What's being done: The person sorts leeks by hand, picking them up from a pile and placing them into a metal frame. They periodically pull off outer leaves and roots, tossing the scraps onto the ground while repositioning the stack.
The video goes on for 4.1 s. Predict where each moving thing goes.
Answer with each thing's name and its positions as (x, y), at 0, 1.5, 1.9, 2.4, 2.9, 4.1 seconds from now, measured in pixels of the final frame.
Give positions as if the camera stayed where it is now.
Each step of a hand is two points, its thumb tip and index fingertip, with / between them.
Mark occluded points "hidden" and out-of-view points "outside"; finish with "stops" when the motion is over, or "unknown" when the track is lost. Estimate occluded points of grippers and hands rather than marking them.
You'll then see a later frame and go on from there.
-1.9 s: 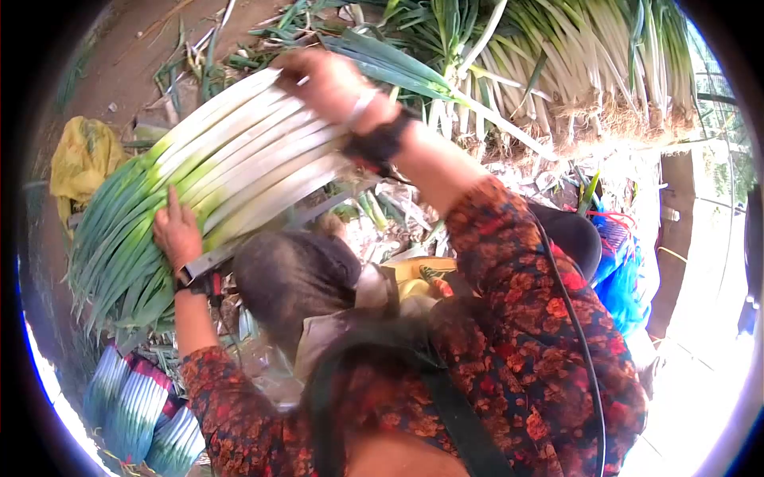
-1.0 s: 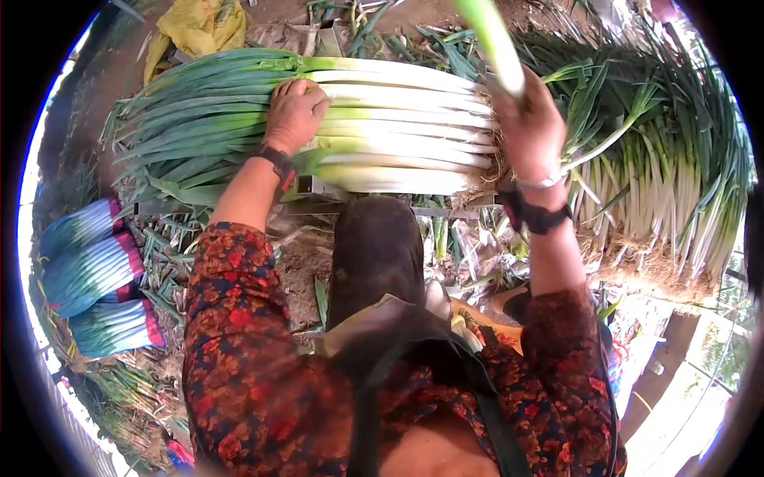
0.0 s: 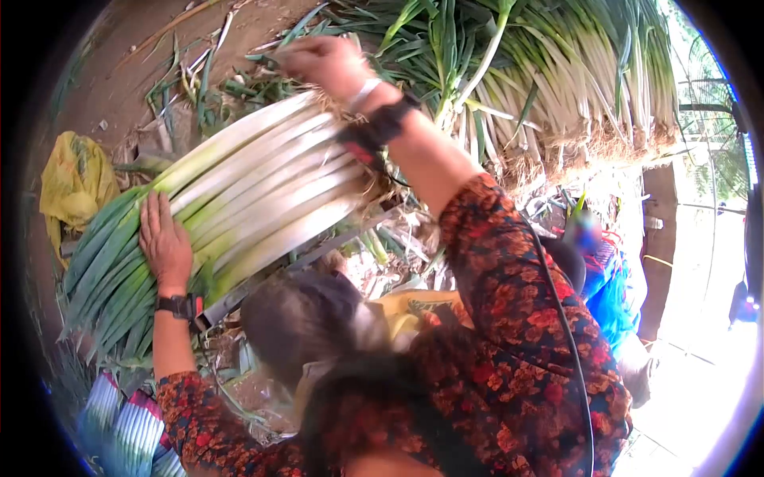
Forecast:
leek: (485, 60) (388, 191) (218, 439) (207, 349) (218, 316) hidden
left hand: (171, 222)/(161, 192) (269, 206)/(260, 141) (173, 308)/(163, 263) (215, 304)/(199, 288) (210, 296)/(199, 288) (451, 199)/(449, 190)
right hand: (287, 63)/(284, 58) (434, 263)/(429, 240) (319, 254)/(282, 246) (323, 220)/(315, 200) (332, 214)/(334, 209) (421, 185)/(432, 181)

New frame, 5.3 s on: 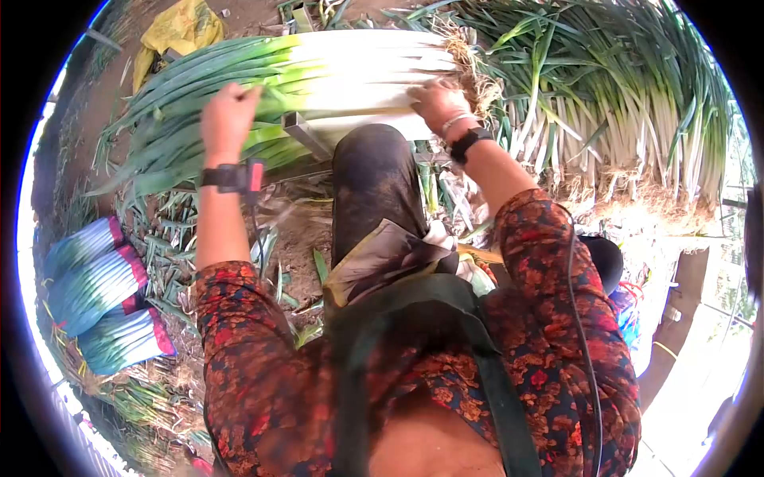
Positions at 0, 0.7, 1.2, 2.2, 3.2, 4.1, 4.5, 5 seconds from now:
leek: hidden (535, 96) (524, 92) (279, 99) (298, 109) hidden hidden hidden
torn leek leaf: hidden hidden hidden hidden hidden hidden (140, 168) (146, 226)
left hand: (259, 89)/(250, 97) (294, 113)/(291, 99) (296, 109)/(292, 98) (303, 102)/(292, 97) (288, 100)/(282, 88) (162, 118)/(154, 115) (210, 123)/(206, 116) (175, 135)/(170, 133)
right hand: (413, 102)/(414, 100) (528, 109)/(528, 112) (508, 120)/(508, 121) (327, 105)/(314, 86) (383, 95)/(394, 84) (388, 99)/(398, 88) stops

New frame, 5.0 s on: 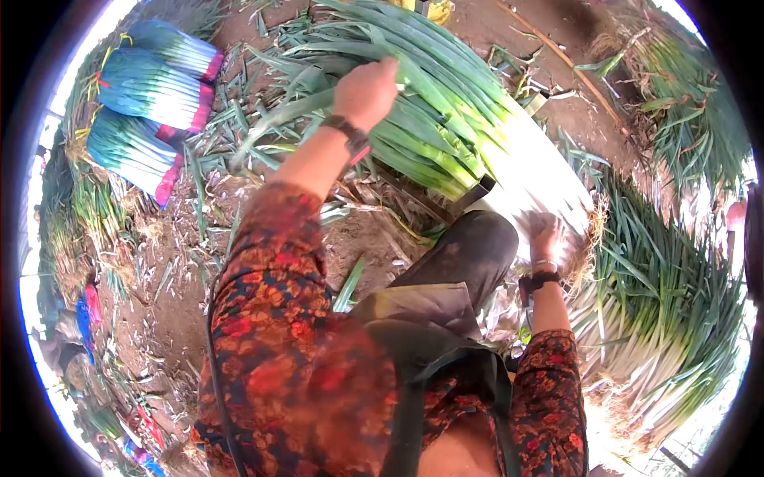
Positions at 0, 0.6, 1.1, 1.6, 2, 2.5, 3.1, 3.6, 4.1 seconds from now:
leek: hidden hidden hidden hidden hidden hidden hidden (653, 350) (591, 313)
torn leek leaf: hidden (312, 82) (334, 125) (322, 107) (317, 29) hidden hidden hidden hidden
left hand: (392, 82)/(390, 75) (378, 92)/(367, 89) (401, 164)/(386, 157) (373, 74)/(355, 80) (415, 80)/(398, 76) (449, 120)/(450, 109) (593, 322)/(598, 320) (587, 329)/(587, 323) (583, 326)/(584, 320)
right hand: (533, 216)/(543, 218) (531, 218)/(540, 217) (532, 217)/(542, 216) (533, 218)/(541, 217) (532, 217)/(544, 216) (535, 211)/(543, 212) (606, 330)/(605, 331) (638, 365)/(645, 374) (563, 319)/(567, 328)

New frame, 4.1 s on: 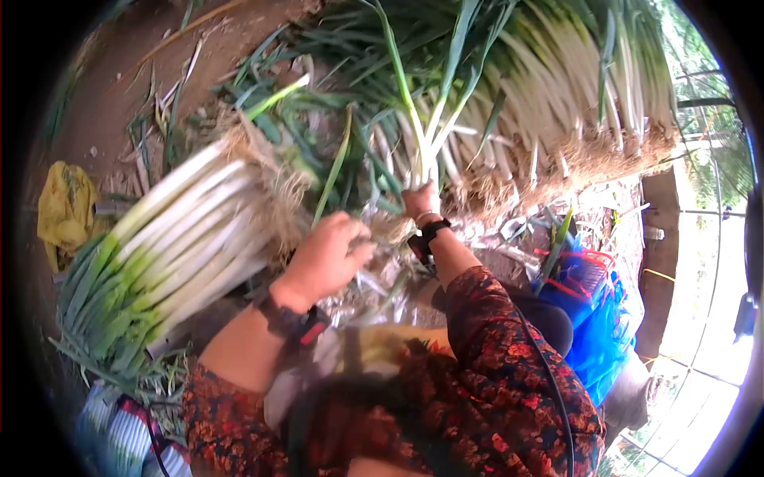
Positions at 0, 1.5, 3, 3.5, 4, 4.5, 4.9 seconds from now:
leek: (423, 143) (117, 299) hidden hidden hidden hidden hidden
leek: (430, 137) (329, 260) (119, 278) (131, 291) (137, 295) hidden hidden
leek: (442, 137) (309, 262) (309, 262) (309, 262) (309, 262) (411, 154) (422, 165)
left hand: (368, 248)/(364, 238) (107, 330)/(95, 311) (143, 297)/(137, 291) (144, 298)/(137, 294) (142, 292)/(133, 282) (143, 279)/(138, 277) (142, 279)/(137, 276)
right hand: (405, 192)/(425, 185) (149, 275)/(141, 264) (215, 296)/(215, 273) (179, 246)/(176, 229) (201, 239)/(207, 224) (386, 174)/(396, 173) (394, 208)/(404, 203)

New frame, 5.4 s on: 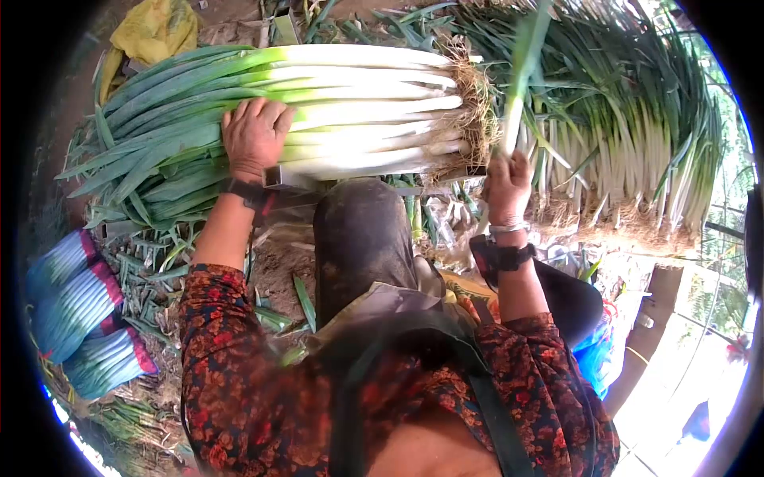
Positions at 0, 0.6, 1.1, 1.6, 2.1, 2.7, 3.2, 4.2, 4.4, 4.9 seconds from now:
leek: (513, 113) (292, 94) (336, 98) hidden hidden hidden hidden hidden hidden hidden
leek: hidden (552, 141) (552, 141) (538, 146) (497, 58) (269, 65) (281, 67) hidden hidden hidden
leek: hidden hidden hidden hidden hidden hidden hidden (545, 138) (541, 141) (478, 154)
left hand: (292, 112)/(282, 112) (291, 110)/(283, 106) (285, 104)/(286, 91) (279, 107)/(280, 91) (291, 103)/(289, 92) (289, 104)/(280, 95) (281, 109)/(276, 87) (277, 96)/(276, 79) stops
right hand: (497, 153)/(499, 154) (328, 100)/(330, 82) (504, 80)/(501, 74) (536, 154)/(543, 147) (483, 97)/(501, 81) (270, 81)/(265, 59) (284, 86)/(272, 70) (538, 156)/(541, 158) (534, 178)/(544, 180) (434, 224)/(443, 220)

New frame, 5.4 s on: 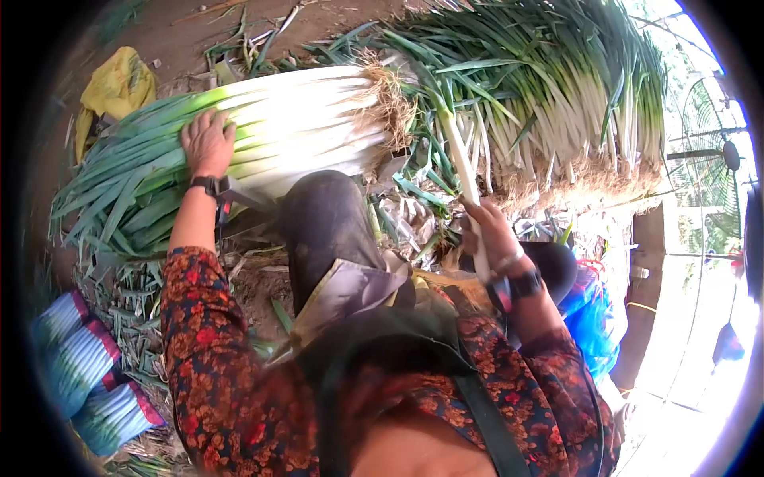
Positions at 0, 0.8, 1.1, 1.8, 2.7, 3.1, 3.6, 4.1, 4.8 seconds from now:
leek: (452, 134) (300, 173) (150, 130) (239, 134) hidden hidden hidden hidden hidden
pair of leeks: hidden hidden hidden hidden (472, 139) (463, 129) (460, 140) (494, 179) (342, 81)
left hand: (232, 127)/(223, 114) (267, 194)/(270, 164) (117, 161)/(113, 140) (203, 151)/(199, 139) (457, 144)/(452, 143) (452, 144)/(451, 142) (448, 134)/(449, 143) (484, 120)/(507, 145) (325, 51)/(322, 46)
right hand: (467, 205)/(467, 209) (453, 225)/(450, 195) (363, 121)/(360, 96) (359, 182)/(352, 161) (479, 167)/(487, 171) (449, 143)/(460, 150) (454, 163)/(445, 169) (515, 298)/(499, 305) (453, 207)/(462, 171)

